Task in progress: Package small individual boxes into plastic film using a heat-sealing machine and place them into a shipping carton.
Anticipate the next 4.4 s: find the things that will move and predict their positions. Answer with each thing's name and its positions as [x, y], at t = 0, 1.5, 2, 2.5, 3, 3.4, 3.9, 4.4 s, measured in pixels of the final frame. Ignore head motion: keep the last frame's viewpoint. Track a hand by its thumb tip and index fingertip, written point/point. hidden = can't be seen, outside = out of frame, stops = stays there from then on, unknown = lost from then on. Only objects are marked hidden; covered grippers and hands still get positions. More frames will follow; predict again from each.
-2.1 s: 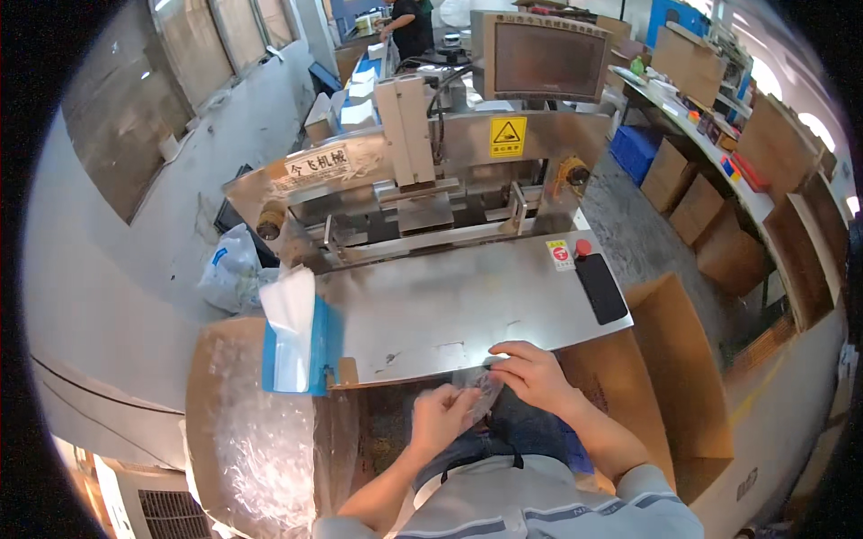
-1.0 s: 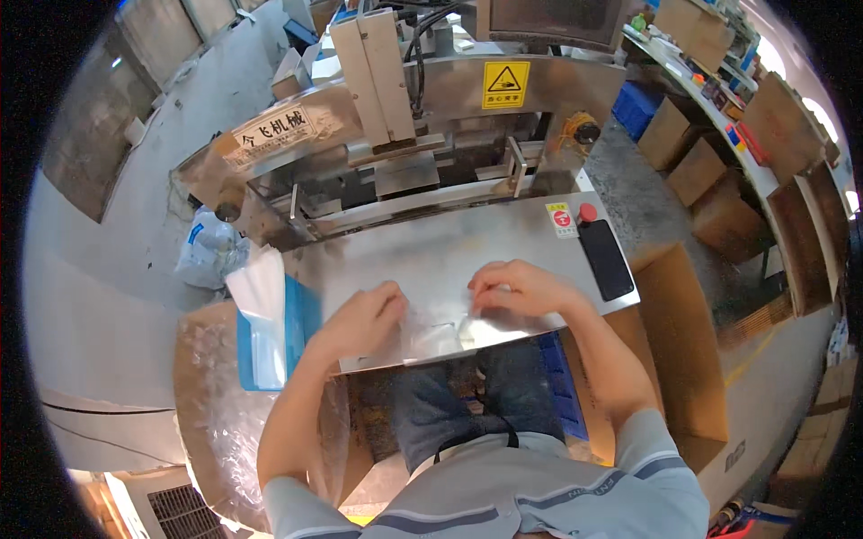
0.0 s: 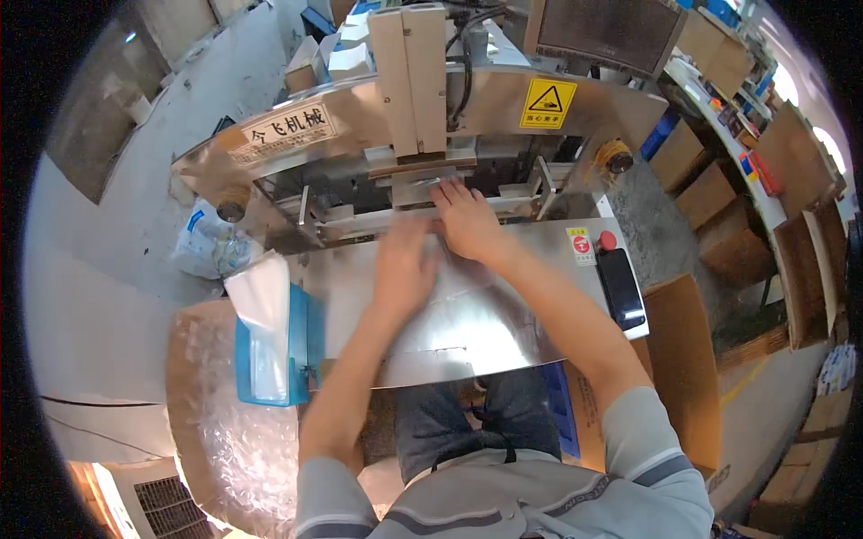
white wrapped tissue pack: hidden [430, 254] [430, 254] [432, 252] [483, 311] [485, 319] [486, 327] [473, 357]
left hand: [443, 256]/[428, 227] [443, 319]/[392, 292] [440, 322]/[394, 294] [416, 252]/[389, 238] [418, 268]/[409, 263] [417, 211]/[427, 214] [211, 387]/[209, 379] [367, 393]/[365, 368]
right hand: [443, 224]/[444, 191] [433, 200]/[446, 168] [489, 272]/[499, 250] [465, 244]/[480, 229] [504, 302]/[514, 262] [504, 319]/[514, 265] [502, 320]/[507, 267] [488, 364]/[514, 280]

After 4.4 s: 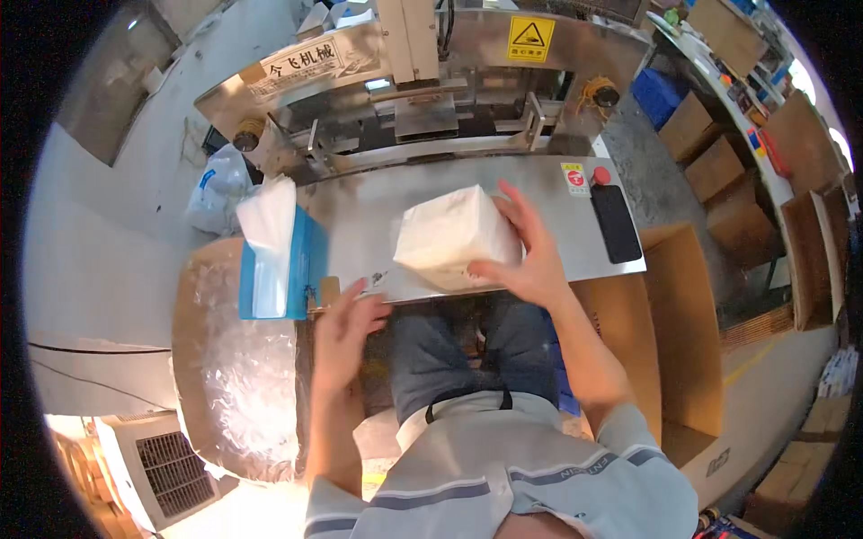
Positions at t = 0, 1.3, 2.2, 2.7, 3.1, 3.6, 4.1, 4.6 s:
white wrapped tissue pack: [456, 240] [658, 308] [610, 324] hidden hidden hidden hidden hidden
clear plastic bag: hidden hidden hidden hidden hidden [254, 229] [479, 316] [474, 319]
left hand: [360, 301]/[361, 283] [544, 253]/[538, 211] [556, 260]/[540, 214] [558, 258]/[552, 235] [317, 200]/[310, 188] [234, 224]/[231, 224] [466, 313]/[470, 302] [468, 312]/[471, 294]
right hand: [477, 267]/[502, 189] [657, 315]/[650, 324] [599, 351]/[602, 351] [653, 274]/[653, 266] [652, 304]/[650, 290] [588, 298]/[584, 284] [493, 318]/[497, 283] [497, 328]/[502, 321]

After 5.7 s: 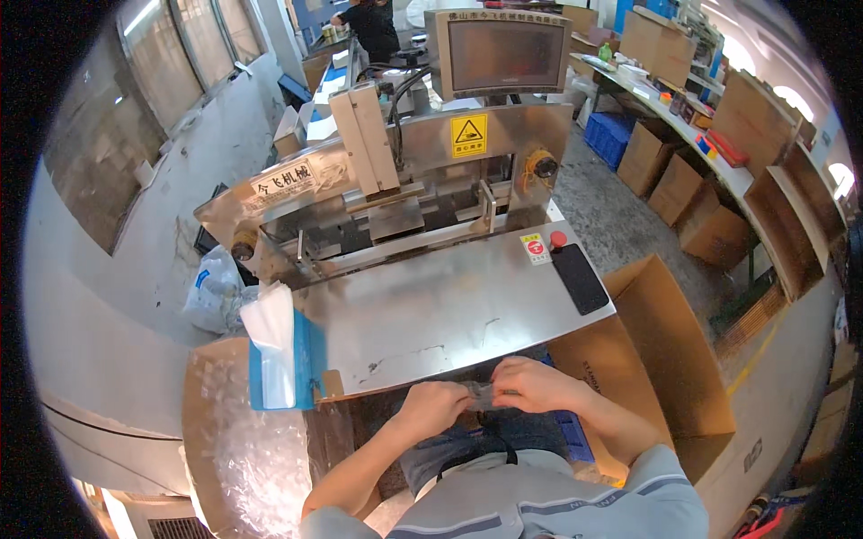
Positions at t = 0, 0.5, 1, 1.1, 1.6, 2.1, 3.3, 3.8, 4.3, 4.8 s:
clear plastic bag: [479, 396] [473, 393] [425, 306] [417, 293] [412, 275] [403, 265] hidden hidden hidden hidden
left hand: [475, 404]/[476, 395] [440, 403]/[438, 402] [396, 280]/[395, 288] [394, 250]/[388, 261] [397, 235]/[388, 221] [438, 329]/[413, 310] [416, 319]/[373, 305] [394, 300]/[367, 290] [380, 280]/[395, 277] [397, 288]/[419, 275]
right hand: [501, 404]/[503, 396] [511, 392]/[509, 388] [449, 268]/[453, 269] [441, 246]/[446, 247] [413, 247]/[410, 223] [411, 248]/[414, 222] [417, 221]/[423, 202] [447, 267]/[455, 252] [450, 251]/[440, 243] [454, 288]/[442, 260]

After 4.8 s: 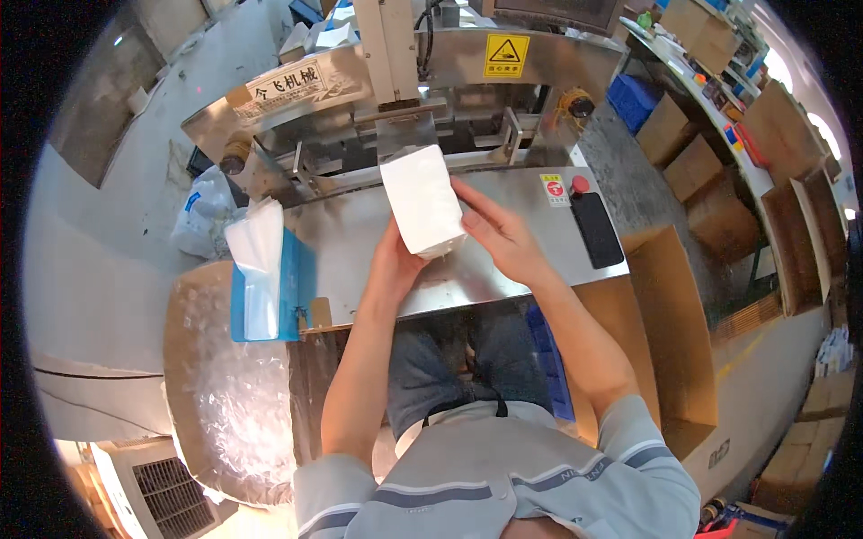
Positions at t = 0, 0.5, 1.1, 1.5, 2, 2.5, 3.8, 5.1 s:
white wrapped tissue pack: [422, 201] [513, 223] [560, 222] [551, 230] [546, 245] [476, 283] [577, 370] hidden
left hand: [402, 211]/[428, 199] [446, 227]/[443, 211] [399, 156]/[407, 157] [383, 164]/[390, 165] [174, 361]/[172, 366] [392, 280]/[427, 272] [534, 272]/[525, 228] [297, 226]/[284, 214]
right hand: [470, 216]/[458, 183] [546, 223]/[523, 218] [590, 231]/[565, 209] [586, 234]/[555, 214] [582, 235]/[551, 219] [503, 303]/[507, 253] [581, 382]/[580, 395] [631, 312]/[640, 295]

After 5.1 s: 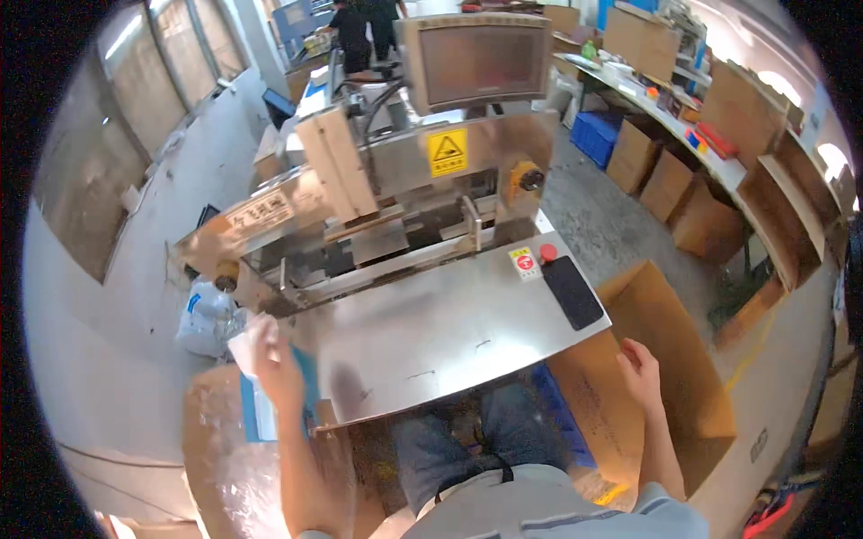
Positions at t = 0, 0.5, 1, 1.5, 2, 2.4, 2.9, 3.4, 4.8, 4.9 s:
clear plastic bag: hidden [256, 360] [259, 370] [441, 395] [441, 438] [452, 416] [436, 378] [391, 308] [393, 289] [392, 291]
left hand: [288, 341]/[275, 330] [243, 351]/[232, 362] [236, 345]/[232, 343] [423, 399]/[424, 388] [443, 413]/[437, 419] [444, 405]/[441, 379] [412, 380]/[407, 381] [366, 267]/[363, 272] [435, 356]/[406, 337] [434, 357]/[403, 336]
right hand: [619, 358]/[626, 339] [578, 349]/[577, 330] [550, 351]/[548, 326] [442, 408]/[441, 373] [476, 388]/[478, 382] [464, 404]/[466, 395] [472, 373]/[474, 369] [416, 260]/[421, 259] [388, 259]/[388, 238] [387, 258]/[387, 237]

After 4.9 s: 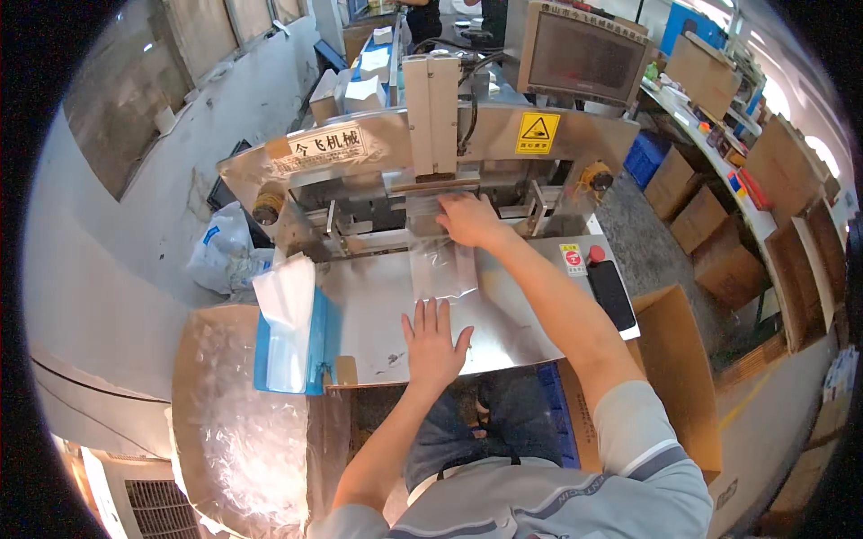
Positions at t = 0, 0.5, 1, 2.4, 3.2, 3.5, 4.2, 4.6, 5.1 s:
white wrapped tissue pack: hidden [446, 257] [446, 257] [493, 340] [584, 299] [589, 305] [687, 322] [649, 413] [614, 418]
left hand: [474, 331]/[447, 303] [457, 317]/[412, 293] [452, 321]/[413, 296] [475, 333]/[452, 287] [431, 246]/[423, 246] [280, 316]/[286, 305] [513, 343]/[502, 304] [549, 337]/[545, 298] [545, 349]/[539, 305]
right hand: [445, 222]/[449, 201] [456, 212]/[458, 189] [491, 280]/[499, 258] [517, 336]/[522, 302] [604, 313]/[587, 306] [605, 319]/[593, 312] [694, 334]/[692, 322] [649, 413]/[649, 423] [611, 413]/[603, 418]

